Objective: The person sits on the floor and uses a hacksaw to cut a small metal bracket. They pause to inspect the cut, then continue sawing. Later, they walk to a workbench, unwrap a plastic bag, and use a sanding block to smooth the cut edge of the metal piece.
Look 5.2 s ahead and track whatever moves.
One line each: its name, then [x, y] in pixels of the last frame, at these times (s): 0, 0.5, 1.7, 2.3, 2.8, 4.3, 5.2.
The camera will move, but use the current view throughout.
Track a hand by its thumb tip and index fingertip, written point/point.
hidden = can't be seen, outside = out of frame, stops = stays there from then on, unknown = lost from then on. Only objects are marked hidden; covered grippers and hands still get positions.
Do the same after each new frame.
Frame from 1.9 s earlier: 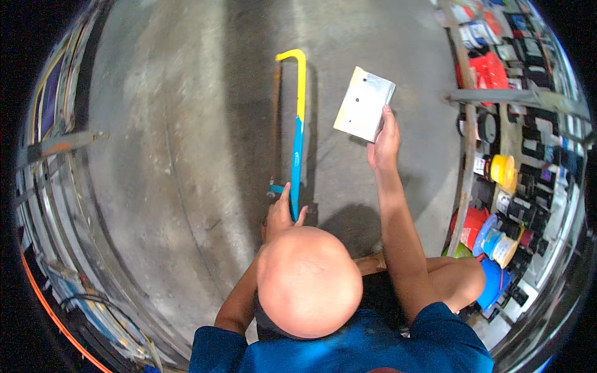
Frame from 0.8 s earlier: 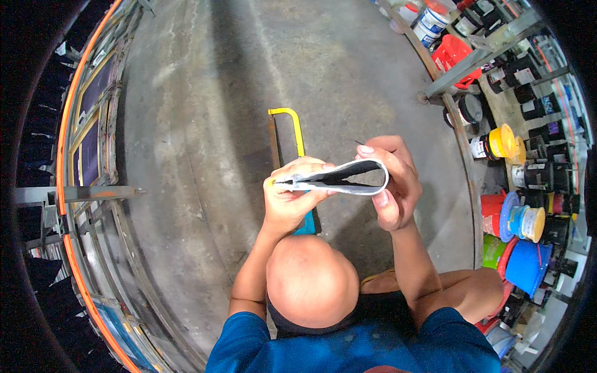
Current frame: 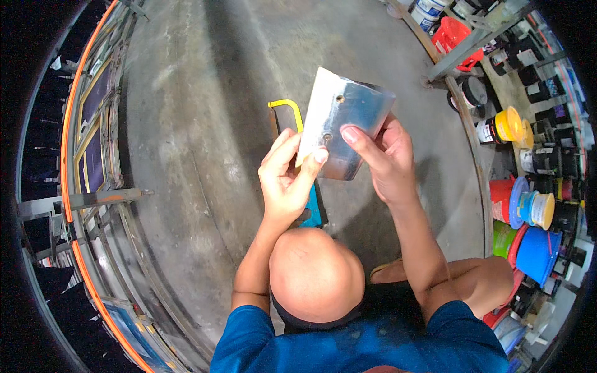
folded metal bracket with yellow edge: [343, 121] [310, 113] [336, 126] [342, 154] [331, 161] [325, 133] [326, 133]
left hand: [326, 154]/[318, 143] [303, 147]/[291, 130] [306, 159]/[294, 135] [308, 163]/[302, 146] [306, 168]/[301, 146] [310, 162]/[306, 142] [306, 152]/[303, 120]
right hand: [351, 130]/[351, 111] [319, 140]/[336, 118] [317, 155]/[327, 143] [318, 171]/[334, 167] [350, 176]/[395, 115] [343, 153]/[333, 126] [334, 164]/[331, 135]

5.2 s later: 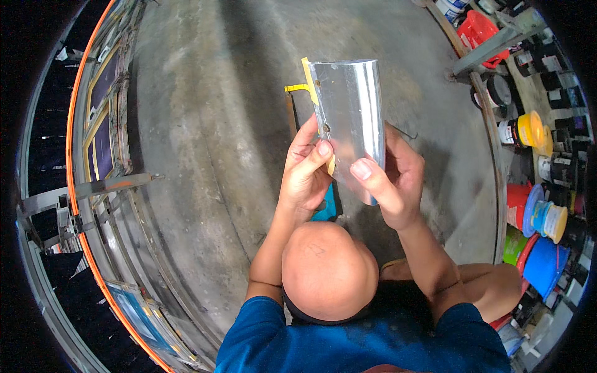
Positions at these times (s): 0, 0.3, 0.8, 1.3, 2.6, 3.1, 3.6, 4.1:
blue and yellow hacksaw: [329, 194] [329, 194] [329, 194] [329, 194] [326, 152] [309, 155] [319, 151] [336, 150]
folded metal bracket with yellow edge: [348, 126] [347, 127] [357, 121] [364, 106] [365, 102] [352, 112] [350, 112] [349, 118]
left hand: [325, 145]/[322, 109] [324, 146]/[333, 110] [331, 128]/[337, 107] [337, 117]/[353, 102] [342, 219]/[327, 193] [319, 217]/[300, 194] [327, 193]/[319, 183] [336, 198]/[326, 184]
right hand: [357, 164]/[354, 130] [348, 170]/[353, 122] [364, 116]/[360, 92] [363, 75]/[376, 32] [365, 105]/[376, 95] [349, 110]/[359, 103] [345, 103]/[348, 103] [350, 100]/[346, 105]

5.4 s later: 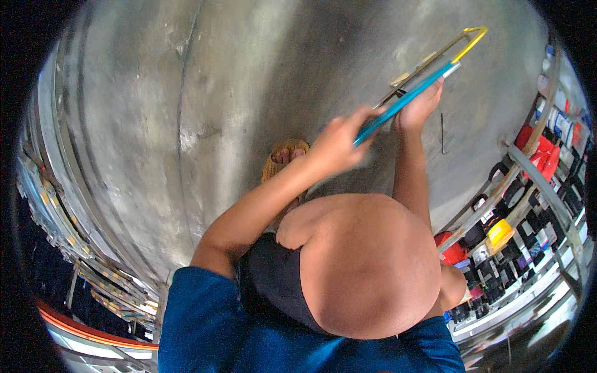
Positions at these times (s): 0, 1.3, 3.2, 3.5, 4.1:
blue and yellow hacksaw: [416, 90] [407, 90] [409, 92] [429, 76] [431, 67]
left hand: [372, 133]/[381, 113] [365, 143]/[365, 119] [367, 133]/[369, 122] [388, 118]/[387, 103] [392, 104]/[395, 92]
right hand: [441, 79]/[426, 69] [454, 49]/[460, 45] [462, 57]/[463, 49] [458, 56]/[459, 49] [455, 52]/[456, 44]

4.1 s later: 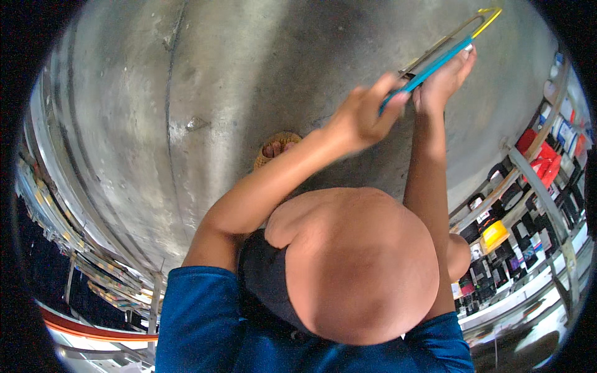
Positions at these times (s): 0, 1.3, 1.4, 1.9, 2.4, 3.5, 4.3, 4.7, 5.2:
blue and yellow hacksaw: [437, 63] [428, 68] [423, 75] [411, 80] [428, 63] [413, 81] [390, 93] [418, 76] [422, 66]
folded metal bracket with yellow edge: [430, 61] [424, 61] [425, 64] [422, 61] [422, 59] [424, 63] [413, 63] stops
left hand: [393, 100]/[396, 87] [376, 113]/[378, 101] [374, 118]/[375, 105] [370, 117]/[370, 109] [377, 106]/[379, 95] [373, 118]/[372, 106] [348, 133]/[350, 121] [372, 114]/[374, 102] [369, 109]/[373, 97]
right hand: [463, 50]/[465, 41] [461, 50]/[458, 41] [461, 51]/[458, 42] [460, 50]/[458, 41] [455, 48]/[455, 40] [461, 55]/[459, 44] [454, 51]/[454, 40] [454, 55]/[455, 45] [452, 49]/[453, 39]

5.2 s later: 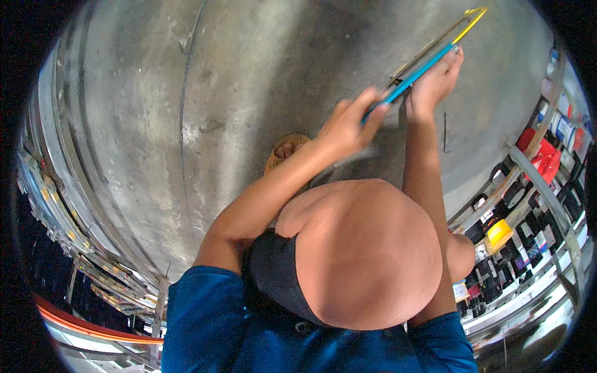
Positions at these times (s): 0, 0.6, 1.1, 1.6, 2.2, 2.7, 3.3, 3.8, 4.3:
blue and yellow hacksaw: [423, 70] [419, 71] [404, 86] [402, 88] [399, 91] [395, 96] [409, 99] [438, 103] [480, 128]
folded metal bracket with yellow edge: [417, 65] [415, 65] [417, 67] [413, 69] [411, 72] [411, 72] [424, 68] [438, 80] [445, 96]
left hand: [376, 111]/[379, 100] [373, 117]/[375, 104] [365, 126]/[366, 115] [364, 127]/[362, 116] [363, 131]/[363, 118] [351, 141]/[354, 124] [361, 143]/[363, 124] [359, 149]/[354, 125] [379, 138]/[376, 126]
right hand: [450, 53]/[450, 43] [448, 53]/[450, 44] [450, 54]/[453, 45] [448, 54]/[450, 45] [449, 57]/[450, 48] [445, 58]/[449, 50] [458, 68]/[460, 60] [450, 74]/[443, 79] [454, 91]/[440, 83]

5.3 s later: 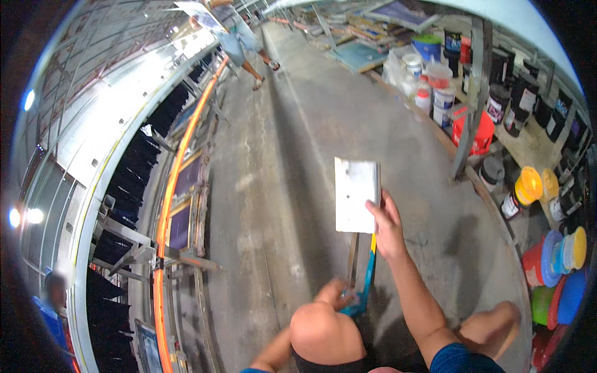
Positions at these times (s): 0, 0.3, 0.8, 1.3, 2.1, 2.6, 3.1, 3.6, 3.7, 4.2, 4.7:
folded metal bracket with yellow edge: [356, 195] [368, 177] [385, 166] [385, 162] [405, 157] [440, 166] [430, 153] [424, 194] [421, 197] [416, 204] [412, 211]
left hand: [353, 290]/[351, 283] [334, 201]/[342, 188] [379, 201]/[369, 179] [387, 205]/[375, 184] [395, 187]/[380, 160] [433, 191]/[426, 162] [430, 180]/[421, 161] [397, 179]/[408, 181] [392, 179]/[408, 183] [383, 188]/[407, 188] [371, 190]/[396, 180]
right hand: [369, 203]/[369, 190] [388, 187]/[386, 170] [403, 175]/[391, 161] [406, 171]/[391, 157] [410, 182]/[423, 168] [438, 186]/[452, 176] [455, 169]/[475, 151] [483, 177]/[454, 130] [487, 190]/[444, 132] [493, 198]/[438, 135] [430, 306]/[461, 129]

